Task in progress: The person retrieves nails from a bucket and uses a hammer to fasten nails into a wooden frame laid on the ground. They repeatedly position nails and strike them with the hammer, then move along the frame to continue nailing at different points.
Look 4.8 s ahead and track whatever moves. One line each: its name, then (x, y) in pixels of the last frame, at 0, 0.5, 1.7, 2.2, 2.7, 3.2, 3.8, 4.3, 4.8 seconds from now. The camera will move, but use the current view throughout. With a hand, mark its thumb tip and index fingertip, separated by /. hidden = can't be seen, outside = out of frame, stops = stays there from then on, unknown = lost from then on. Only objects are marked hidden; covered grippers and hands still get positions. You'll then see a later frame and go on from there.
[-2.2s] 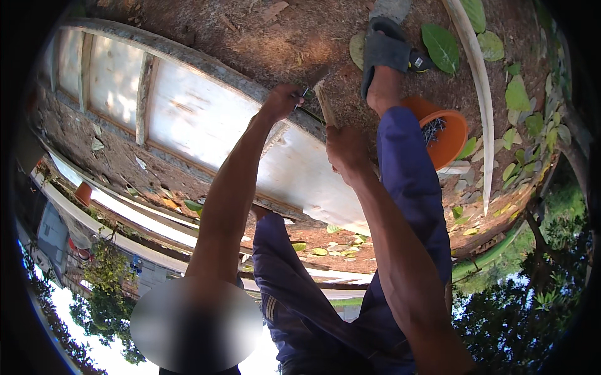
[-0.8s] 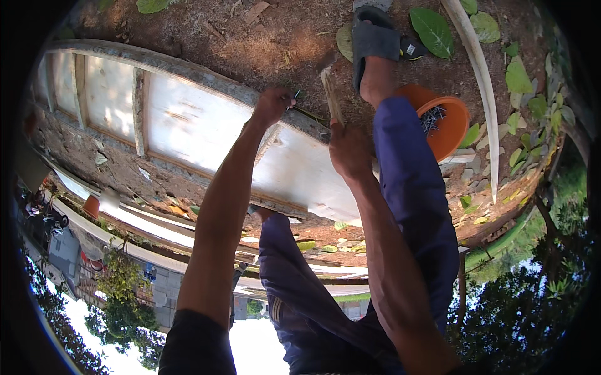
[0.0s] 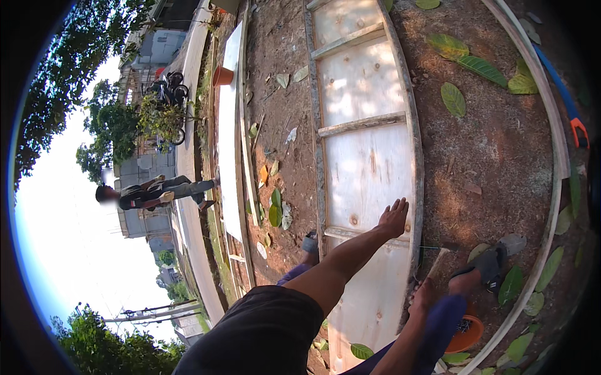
wooden-handled hammer: (436, 266) (450, 264) (531, 289) (529, 291) (529, 299) (529, 292) (508, 318) (496, 316) (493, 311)
left hand: (401, 225)/(406, 203) (411, 229)/(412, 202) (396, 216)/(398, 191) (393, 214)/(397, 189) stops
right hand: (431, 279)/(423, 284) (440, 281)/(426, 287) (505, 293)/(490, 291) (505, 294)/(488, 292) (501, 298)/(489, 296) (503, 294)/(488, 291) (466, 292)/(456, 289) (463, 292)/(456, 293) (471, 298)/(460, 293)

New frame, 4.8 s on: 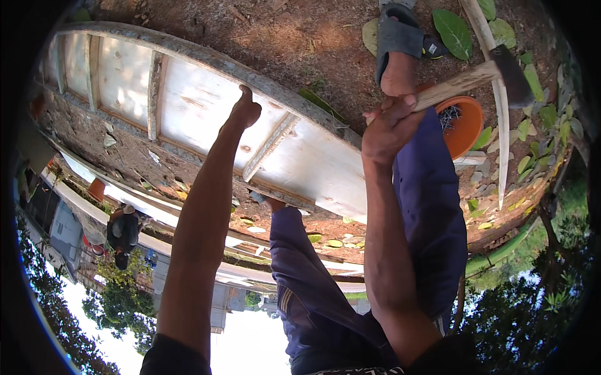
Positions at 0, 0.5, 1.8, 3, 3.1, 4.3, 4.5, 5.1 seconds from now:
wooden-handled hammer: (460, 83) (408, 89) (327, 107) hidden hidden hidden hidden (467, 123)
left hand: (253, 107)/(239, 84) (257, 104)/(243, 81) (287, 82)/(276, 67) (220, 148)/(261, 136) (232, 172)/(268, 154) (207, 234)/(214, 212) unknown
right hand: (411, 94)/(393, 99) (367, 114)/(358, 119) (326, 140)/(323, 151) (550, 104)/(545, 98) (558, 93)/(552, 85) unknown

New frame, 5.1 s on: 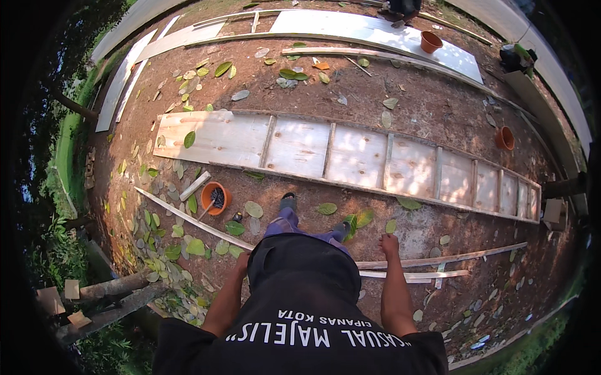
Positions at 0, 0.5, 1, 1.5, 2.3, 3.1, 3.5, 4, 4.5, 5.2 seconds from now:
left hand: (256, 254)/(258, 254) (247, 242)/(249, 243) (232, 241)/(235, 244) (228, 229)/(231, 231) (221, 212)/(224, 210) (243, 199)/(244, 199) (322, 216)/(317, 212) (341, 218)/(332, 217) (430, 185)/(424, 186) (440, 219)/(434, 220)
right hand: (380, 234)/(378, 235) (356, 222)/(354, 223) (323, 199)/(324, 202) (314, 222)/(320, 228) (295, 246)/(299, 250) (332, 267)/(332, 271) (371, 284)/(366, 287) (383, 281)/(379, 283) (430, 290)/(426, 293) (465, 294)/(463, 295)

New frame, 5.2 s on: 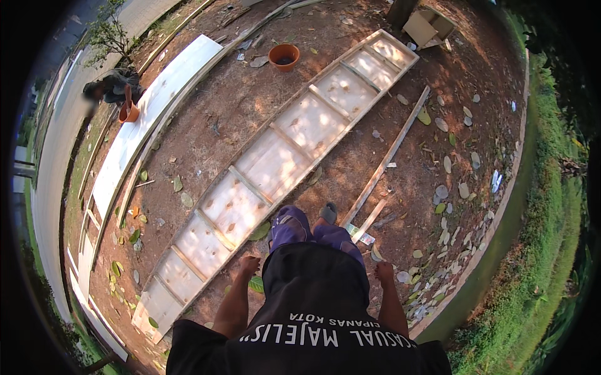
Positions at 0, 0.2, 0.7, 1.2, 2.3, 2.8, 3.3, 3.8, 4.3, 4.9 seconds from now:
long wood-framed plywood panel: (258, 178) (258, 178) (258, 178) (258, 178) (258, 178) (258, 203) (245, 202) (239, 209) (243, 219) (247, 224)
left hand: (260, 258)/(260, 261) (277, 243)/(276, 243) (298, 179)/(299, 185) (325, 164)/(325, 172) (272, 228)/(272, 232) (262, 233)/(255, 227) (260, 229)/(260, 227) (259, 226)/(251, 228) (260, 226)/(254, 234) (258, 232)/(253, 241)
right hand: (377, 264)/(376, 267) (406, 215)/(406, 220) (387, 142)/(388, 144) (392, 108)/(395, 110) (346, 159)/(347, 156) (306, 187)/(297, 180) (305, 180)/(302, 178) (302, 178)/(302, 164) (298, 180)/(302, 163) (299, 186)/(305, 169)

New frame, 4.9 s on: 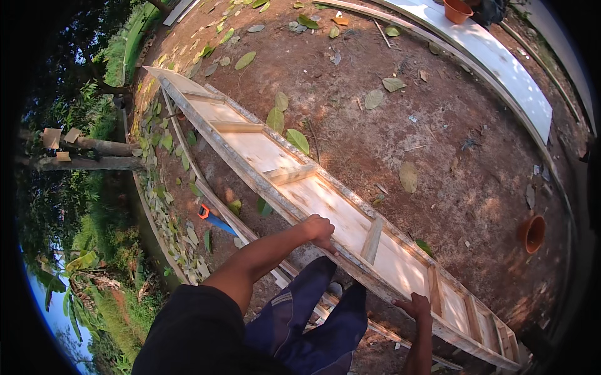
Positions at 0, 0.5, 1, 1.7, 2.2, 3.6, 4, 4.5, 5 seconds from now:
long wood-framed plywood panel: (347, 225) (350, 242) (362, 262) (369, 247) (388, 222) (395, 199) (382, 150) stops
left hand: (337, 256)/(323, 237) (322, 259)/(309, 238) (311, 254)/(301, 230) (335, 229)/(324, 210) (381, 179)/(375, 166) (301, 292)/(299, 291) (314, 311)/(306, 312) (298, 308)/(295, 307) (242, 300)/(247, 304)
right hand: (394, 305)/(413, 303) (377, 312)/(393, 312) (368, 309)/(381, 310) (397, 291)/(413, 285) (439, 243)/(451, 241) (406, 233)/(416, 227) (433, 266)/(439, 261) (396, 331)/(399, 337) (371, 289)/(380, 288)

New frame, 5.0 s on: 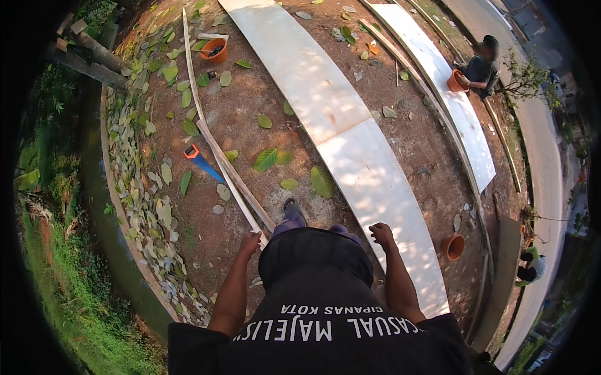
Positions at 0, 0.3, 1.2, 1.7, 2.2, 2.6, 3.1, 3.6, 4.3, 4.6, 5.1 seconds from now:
left hand: (261, 231)/(260, 237) (254, 229)/(255, 235) (249, 156)/(246, 168) (224, 95)/(218, 106) (219, 89)/(217, 96) (195, 108)/(194, 110) (237, 48)/(235, 53) (270, 131)/(268, 130) (307, 165)/(301, 163) (383, 218)/(377, 214) (385, 199)/(379, 197)
right hand: (369, 227)/(371, 229) (349, 218)/(358, 223) (322, 135)/(333, 138) (304, 116)/(316, 123) (275, 113)/(277, 129) (263, 122)/(264, 135) (255, 158)/(249, 172) (261, 215)/(259, 217) (271, 262)/(269, 263) (311, 296)/(307, 293) (336, 295)/(332, 295)

